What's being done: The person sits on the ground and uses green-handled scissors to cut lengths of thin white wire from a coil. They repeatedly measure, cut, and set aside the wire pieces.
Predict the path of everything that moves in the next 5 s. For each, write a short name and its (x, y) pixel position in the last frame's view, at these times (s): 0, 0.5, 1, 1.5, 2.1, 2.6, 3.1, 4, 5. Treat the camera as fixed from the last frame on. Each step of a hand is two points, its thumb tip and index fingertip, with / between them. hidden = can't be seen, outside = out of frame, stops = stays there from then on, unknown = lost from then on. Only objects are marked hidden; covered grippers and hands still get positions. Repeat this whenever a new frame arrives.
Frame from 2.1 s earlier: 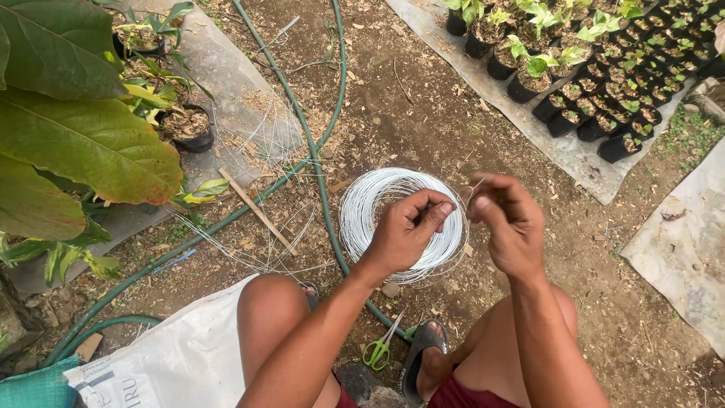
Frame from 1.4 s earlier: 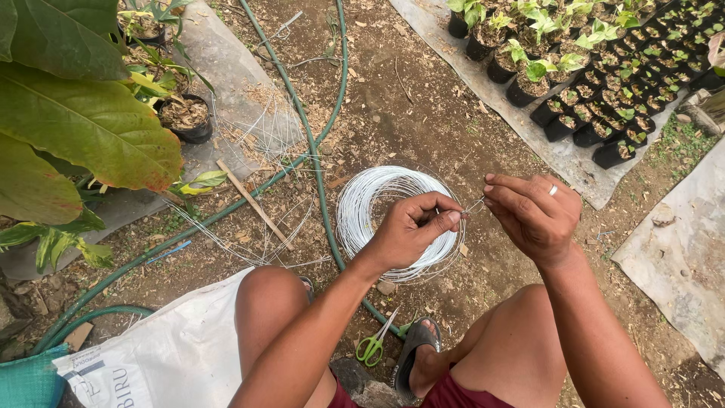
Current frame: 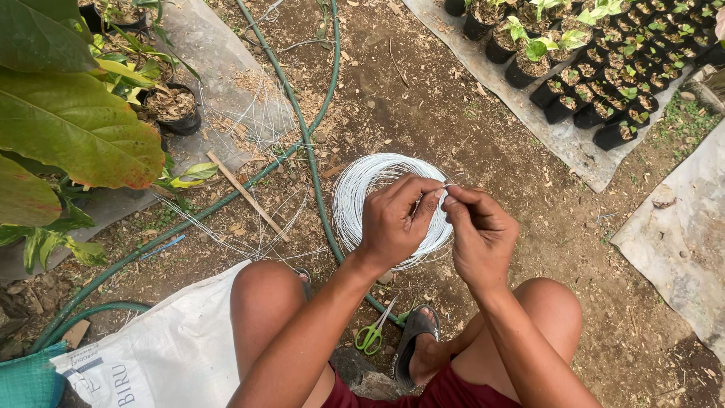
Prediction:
bunch of thin white wire strands: (444, 190) (451, 195) (462, 198) (462, 209) (469, 213) (473, 234) (458, 199) (458, 205) (435, 239)
left hand: (440, 192)/(437, 186) (440, 195)/(443, 185) (445, 202)/(451, 192) (460, 213)/(458, 204) (462, 224)/(461, 216) (469, 247)/(468, 233) (453, 204)/(452, 201) (450, 211)/(449, 205) (428, 241)/(425, 239)
right hand: (451, 202)/(448, 189) (462, 201)/(456, 199) (476, 201)/(466, 201) (468, 217)/(469, 204) (481, 211)/(482, 215) (485, 219)/(485, 234) (481, 224)/(488, 205) (474, 221)/(468, 212) (443, 240)/(447, 232)

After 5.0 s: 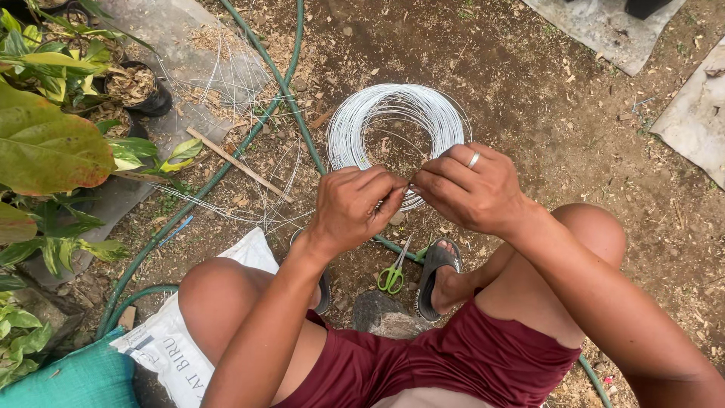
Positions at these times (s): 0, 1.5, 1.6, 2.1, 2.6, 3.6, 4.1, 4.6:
bunch of thin white wire strands: (409, 186) (414, 187) (416, 187) (416, 186) (428, 193) (433, 210) (435, 203) (434, 192)
left hand: (402, 190)/(398, 188) (408, 193)/(405, 191) (411, 191)/(407, 190) (409, 181)/(408, 181) (422, 199)/(419, 194) (424, 223)/(424, 212) (437, 226)/(428, 204) (428, 204)/(421, 197)
right hand: (419, 184)/(419, 176) (423, 199)/(423, 193) (422, 196)/(423, 195) (425, 197)/(427, 194) (435, 192)/(441, 183) (435, 196)/(432, 207) (444, 185)/(435, 197) (441, 196)/(442, 190)

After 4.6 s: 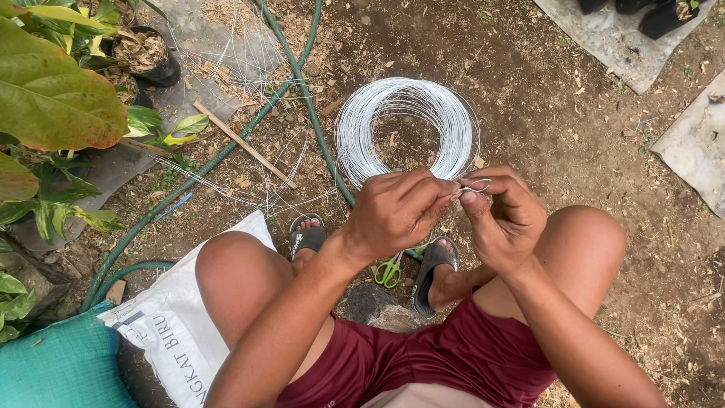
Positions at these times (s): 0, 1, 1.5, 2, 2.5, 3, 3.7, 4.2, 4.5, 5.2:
bunch of thin white wire strands: (461, 188) (455, 181) (453, 185) (456, 192) (457, 197) (454, 195) (456, 190) (463, 189) (458, 173) (422, 171)
left hand: (454, 199)/(449, 191) (450, 188)/(450, 188) (450, 192)/(446, 190) (452, 200)/(450, 193) (456, 210)/(451, 199) (449, 206)/(447, 194) (441, 199)/(448, 190) (454, 197)/(454, 190) (453, 182)/(454, 173) (412, 173)/(419, 144)
right hand: (466, 193)/(468, 187) (465, 174)/(467, 166) (464, 185)/(464, 175) (460, 194)/(467, 181) (460, 189)/(465, 183) (464, 194)/(467, 192) (469, 187)/(464, 186) (485, 204)/(480, 170) (474, 189)/(472, 177) (433, 165)/(426, 173)

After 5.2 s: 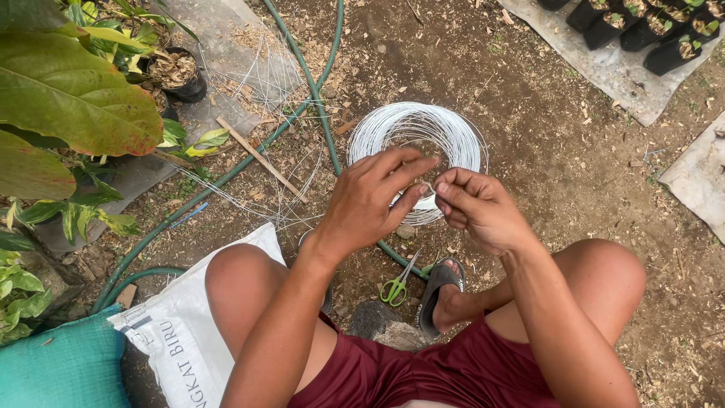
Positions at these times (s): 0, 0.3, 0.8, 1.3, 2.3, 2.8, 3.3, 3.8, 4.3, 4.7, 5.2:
bunch of thin white wire strands: (433, 189) (432, 191) (379, 166) (360, 218) (399, 253) (391, 242) (416, 235) (402, 233) (428, 231) (440, 218) (432, 184)
left hand: (423, 190)/(430, 164) (413, 210)/(424, 192) (291, 170)/(293, 165) (260, 234)/(263, 223) (346, 269)/(340, 278) (329, 245)/(334, 252) (395, 255)/(410, 237) (364, 246)/(378, 234) (411, 239)/(419, 229) (423, 229)/(434, 219) (394, 184)/(399, 176)
right hand: (444, 184)/(437, 191) (440, 185)/(432, 192) (466, 193)/(450, 206) (455, 235)/(425, 217) (467, 247)/(444, 231) (463, 240)/(448, 230) (421, 244)/(426, 236) (436, 237)/(424, 233) (440, 231)/(439, 235) (441, 225)/(438, 219) (466, 199)/(469, 195)

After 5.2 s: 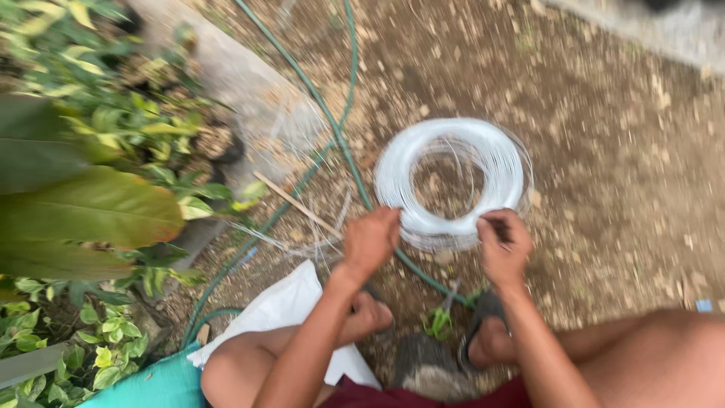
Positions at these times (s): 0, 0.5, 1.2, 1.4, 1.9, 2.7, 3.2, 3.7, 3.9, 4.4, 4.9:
green-handled scissors: (443, 312) (444, 322) (434, 290) (431, 282) (445, 266) (444, 282) (466, 322) (492, 289) (465, 273) (411, 302) (404, 330)
bunch of thin white wire strands: (436, 215) (398, 206) (402, 197) (415, 189) (423, 204) (410, 230) (373, 275) (381, 259) (386, 270) (391, 280) (382, 183)
left hand: (394, 223)/(398, 215) (393, 210)/(395, 205) (400, 198)/(403, 195) (412, 189)/(416, 185) (416, 212)/(419, 204) (402, 233)/(408, 222) (243, 243)/(243, 234) (324, 280)/(319, 279) (348, 277)/(329, 256) (360, 290)/(364, 282) (332, 264)/(349, 266)
right hand: (479, 224)/(481, 220) (435, 330)/(443, 341) (418, 298)/(421, 305) (418, 307)/(416, 292) (447, 302)/(433, 277) (440, 296)/(440, 294) (419, 317)/(430, 306) (441, 261)/(447, 258) (425, 266)/(429, 264) (446, 290)/(432, 273) (433, 298)/(445, 258)

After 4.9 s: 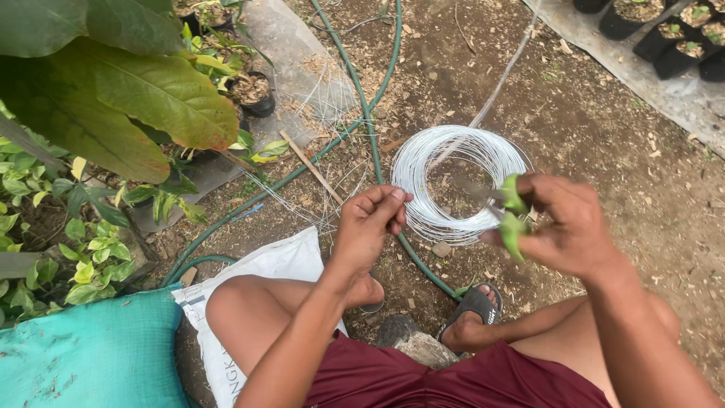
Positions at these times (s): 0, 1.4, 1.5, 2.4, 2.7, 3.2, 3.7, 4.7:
green-handled scissors: (501, 206) (459, 258) (457, 258) (459, 258) (458, 257) (456, 259) (459, 257) (442, 258)
bunch of thin white wire strands: (464, 136) (488, 135) (480, 135) (453, 134) (444, 133) (442, 133) (442, 136) (464, 140)
left hand: (400, 194)/(411, 202) (425, 211)/(433, 224) (423, 209)/(431, 226) (413, 208)/(422, 223) (412, 208)/(423, 225) (411, 211)/(418, 231) (409, 211)/(412, 228) (404, 209)/(401, 200)
right hand: (486, 232)/(505, 200) (468, 313)/(443, 269) (466, 312)/(441, 270) (469, 313)/(447, 267) (463, 311)/(449, 271) (470, 314)/(447, 275) (468, 306)/(461, 286) (445, 307)/(435, 281)

